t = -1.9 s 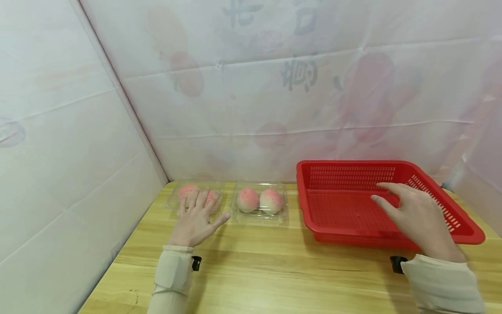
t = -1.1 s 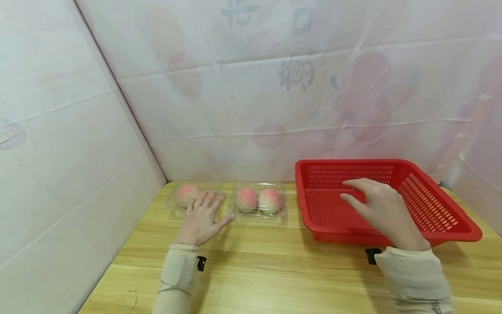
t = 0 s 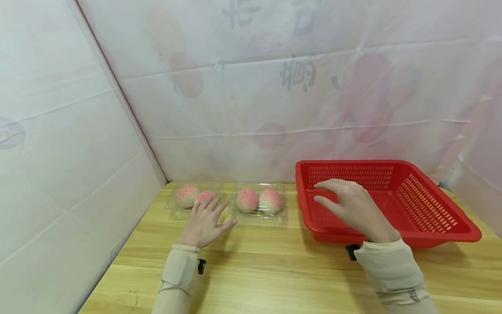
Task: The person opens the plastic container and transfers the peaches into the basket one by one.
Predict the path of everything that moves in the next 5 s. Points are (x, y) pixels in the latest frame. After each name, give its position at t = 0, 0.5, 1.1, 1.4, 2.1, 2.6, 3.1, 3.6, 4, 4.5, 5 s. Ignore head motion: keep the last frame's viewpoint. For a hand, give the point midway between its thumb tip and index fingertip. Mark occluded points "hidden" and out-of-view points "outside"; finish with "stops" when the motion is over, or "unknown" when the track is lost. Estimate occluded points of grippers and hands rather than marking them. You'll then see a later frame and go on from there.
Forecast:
right hand: (324, 194) (313, 189) (299, 190) (293, 192) (275, 197) (273, 199) (275, 202) (271, 210) stops

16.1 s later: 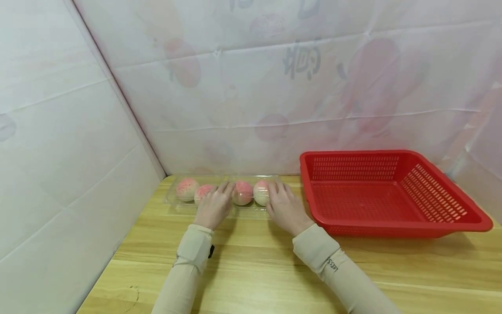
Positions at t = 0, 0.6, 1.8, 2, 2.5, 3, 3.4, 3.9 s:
clear plastic clamshell container: (253, 194) (253, 192) (253, 180) stops
right hand: (277, 194) (278, 184) (280, 183) (285, 180) (291, 181) (298, 182) (309, 176) (318, 174)

